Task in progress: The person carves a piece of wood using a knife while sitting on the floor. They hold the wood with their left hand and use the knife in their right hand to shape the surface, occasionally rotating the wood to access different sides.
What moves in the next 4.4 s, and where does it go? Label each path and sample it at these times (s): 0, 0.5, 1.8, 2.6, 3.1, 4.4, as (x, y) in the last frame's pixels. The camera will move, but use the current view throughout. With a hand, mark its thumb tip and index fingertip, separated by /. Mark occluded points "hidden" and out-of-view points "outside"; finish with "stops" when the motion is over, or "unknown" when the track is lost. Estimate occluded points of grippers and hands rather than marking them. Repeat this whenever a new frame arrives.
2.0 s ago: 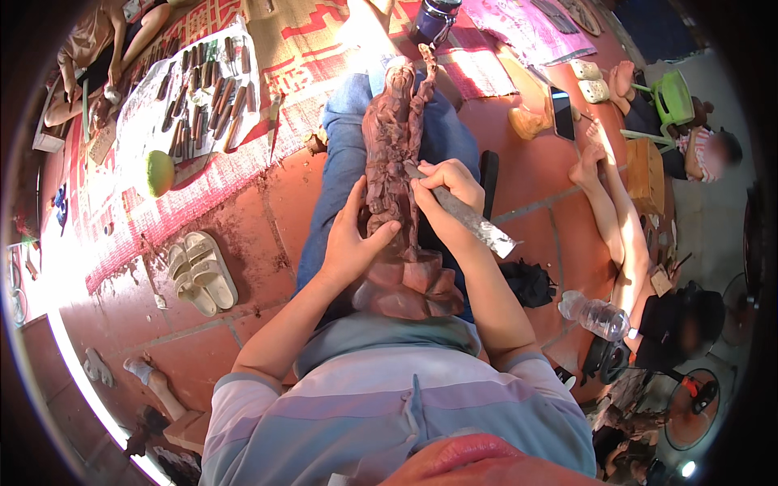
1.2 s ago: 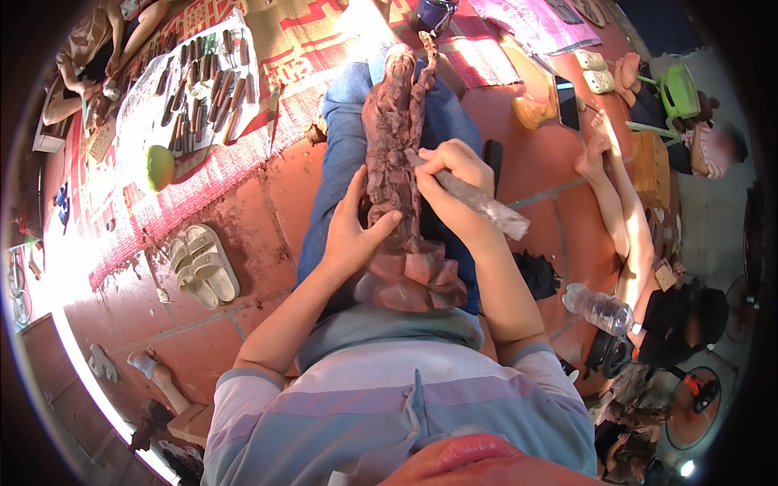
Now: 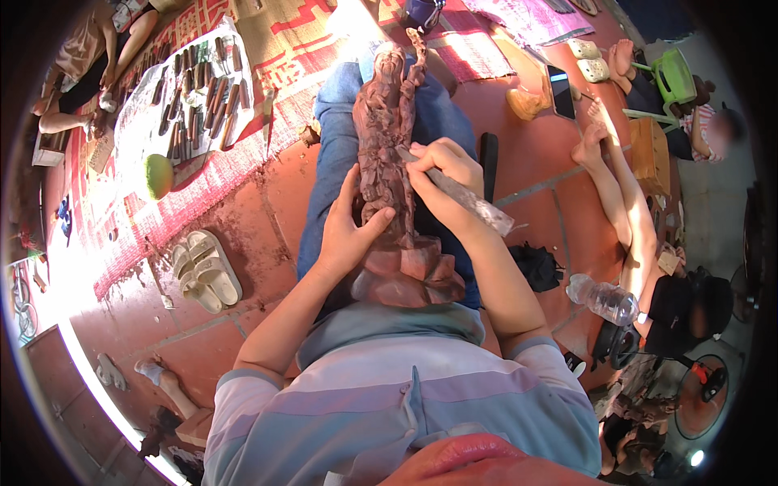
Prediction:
flat metal carving knife: (457, 192) (460, 202) (461, 190) (476, 197) (450, 195) (473, 177)

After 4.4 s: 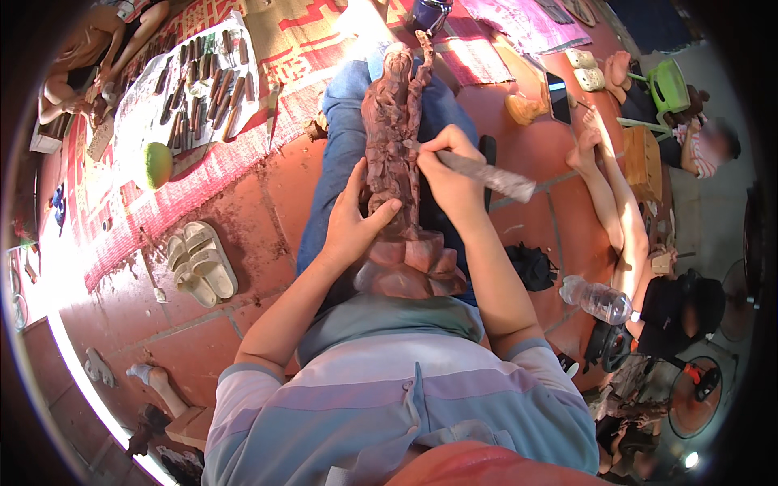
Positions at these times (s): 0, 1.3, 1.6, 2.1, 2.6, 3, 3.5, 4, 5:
carved reddish wooden statue: (393, 171) (391, 170) (391, 170) (394, 166) (364, 157) (358, 147) (356, 150) (342, 131) (407, 164)
flat metal carving knife: (477, 171) (464, 177) (471, 169) (508, 167) (438, 168) (430, 159) (457, 164) (435, 177) (513, 192)
left hand: (394, 203)/(360, 160) (397, 204)/(362, 164) (393, 202)/(359, 160) (393, 204)/(361, 163) (366, 188)/(344, 157) (348, 177)/(349, 162) (356, 165)/(361, 173) (329, 168)/(331, 175) (377, 184)/(393, 169)
right hand: (422, 150)/(429, 151) (420, 153)/(426, 154) (421, 152)/(428, 154) (449, 148)/(457, 149) (403, 141)/(414, 143) (389, 150)/(401, 144) (418, 148)/(425, 148) (385, 169)/(390, 165) (473, 169)/(477, 166)

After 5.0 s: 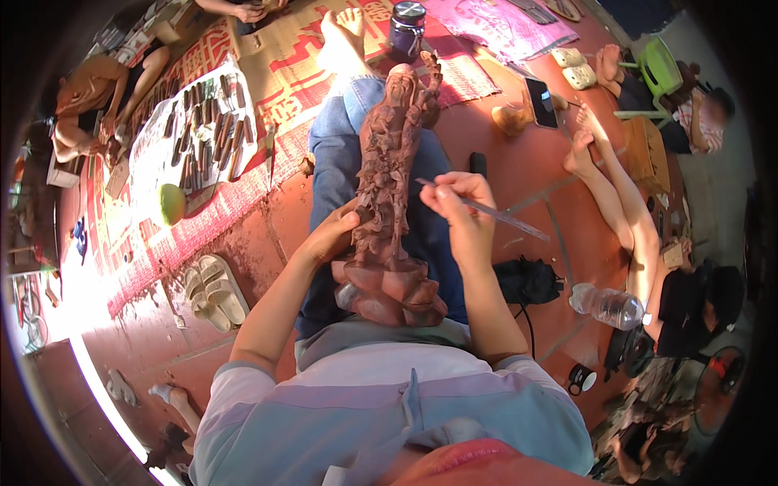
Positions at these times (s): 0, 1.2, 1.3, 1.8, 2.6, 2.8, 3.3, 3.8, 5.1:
carved reddish wooden statue: (387, 192) (379, 193) (380, 195) (381, 197) (356, 182) (357, 189) (353, 189) (357, 190) (379, 198)
flat metal carving knife: (483, 208) (443, 187) (443, 188) (451, 188) (428, 181) (408, 182) (404, 184) (422, 182) (454, 180)
left hand: (355, 214)/(379, 197) (367, 217)/(365, 198) (367, 217)/(365, 198) (366, 216)/(362, 197) (343, 217)/(352, 202) (340, 213)/(351, 197) (342, 212)/(351, 197) (341, 212)/(346, 198) (365, 215)/(356, 193)
right hand: (439, 191)/(444, 187) (395, 178)/(399, 175) (395, 175)/(400, 173) (394, 175)/(400, 174) (382, 173)/(391, 174) (381, 175)/(389, 175) (380, 177)/(388, 176) (385, 176)/(391, 176) (394, 170)/(399, 171)

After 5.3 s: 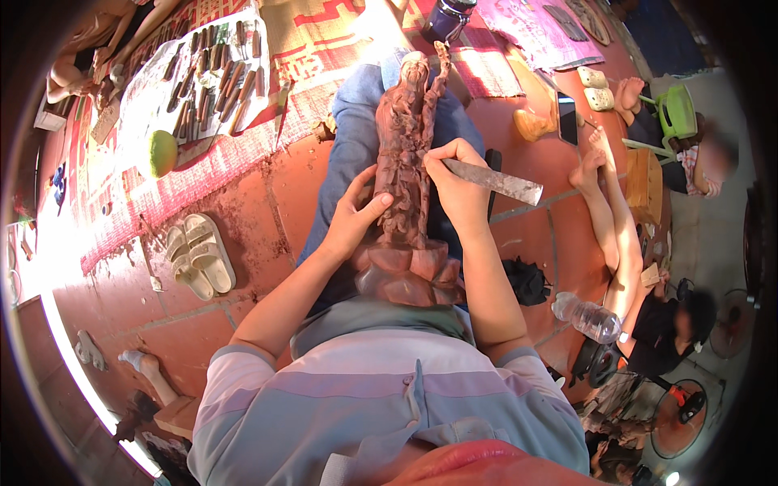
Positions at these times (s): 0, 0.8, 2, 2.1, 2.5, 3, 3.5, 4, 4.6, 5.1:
flat metal carving knife: (486, 179) (483, 126) (416, 90) (420, 89) (407, 88) (384, 88) (386, 80) (425, 84) (438, 86) (425, 91)
right hand: (429, 157)/(435, 159) (434, 143)/(432, 138) (407, 135)/(412, 129) (410, 139)/(413, 132) (403, 135)/(404, 126) (391, 135)/(395, 128) (391, 131)/(392, 123) (411, 137)/(413, 129) (416, 131)/(420, 122) (407, 140)/(409, 131)

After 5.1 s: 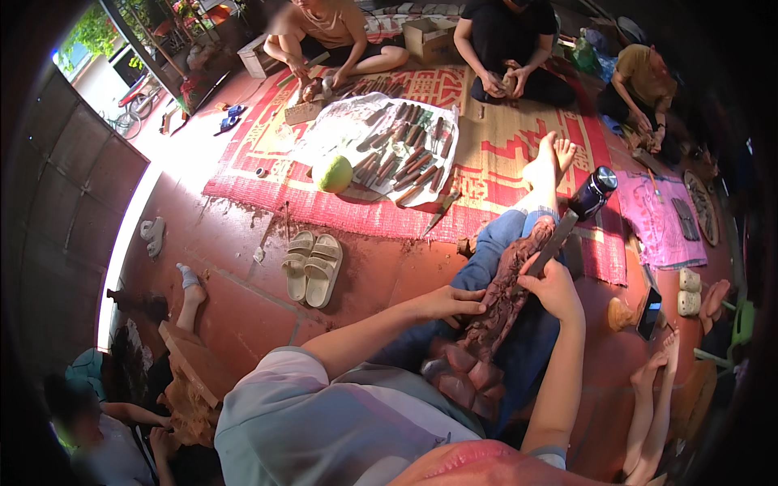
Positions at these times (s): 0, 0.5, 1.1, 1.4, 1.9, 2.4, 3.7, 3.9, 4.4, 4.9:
flat metal carving knife: (550, 249) (544, 249) (554, 253) (549, 253) (554, 251) (545, 254) (546, 251) (547, 258) (572, 288) (574, 295)
left hand: (484, 306)/(482, 296) (455, 276)/(448, 284) (319, 425)/(375, 463) (478, 414)/(503, 406) (486, 458)/(488, 455) (454, 305)/(462, 293) (457, 319)/(468, 314) (455, 322)/(464, 307) (514, 364)/(587, 427) (644, 465)/outside
right hand: (522, 279)/(526, 274) (517, 279)/(522, 274) (522, 280)/(528, 275) (520, 281)/(527, 276) (522, 277)/(528, 273) (517, 280)/(521, 273) (517, 280)/(522, 274) (513, 285)/(519, 279) (552, 284)/(556, 280) (560, 290)/(562, 284)

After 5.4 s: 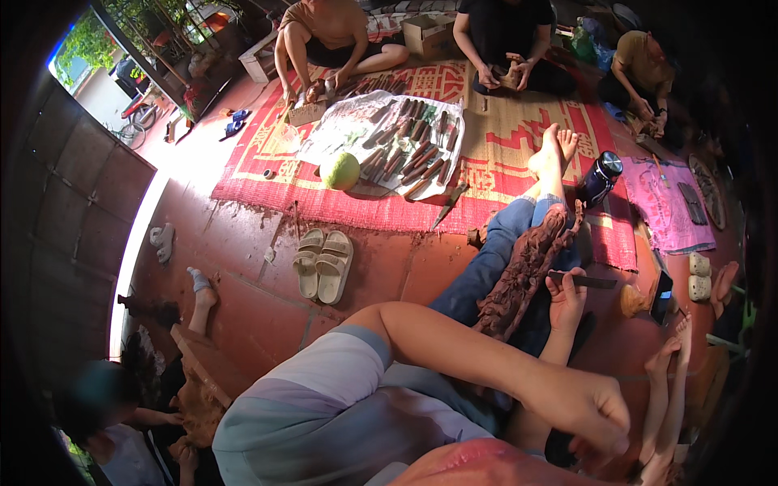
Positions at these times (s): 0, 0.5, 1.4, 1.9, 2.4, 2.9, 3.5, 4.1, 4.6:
flat metal carving knife: (582, 281) (583, 282) (575, 277) (591, 274) (610, 203) (567, 110) (420, 51) (483, 74) (509, 88)
left hand: (613, 456)/(582, 471) outside outside/(549, 483) (553, 342)/(551, 333) (567, 451)/(584, 437) (576, 461)/outside (526, 439)/outside (498, 473)/outside (526, 463)/outside
right hand: (569, 275)/(572, 268) (571, 277)/(573, 269) (561, 272)/(564, 266) (577, 261)/(579, 259) (583, 200)/(583, 196) (522, 141)/(528, 140) (382, 101)/(391, 92) (425, 109)/(431, 106) (446, 120)/(454, 118)

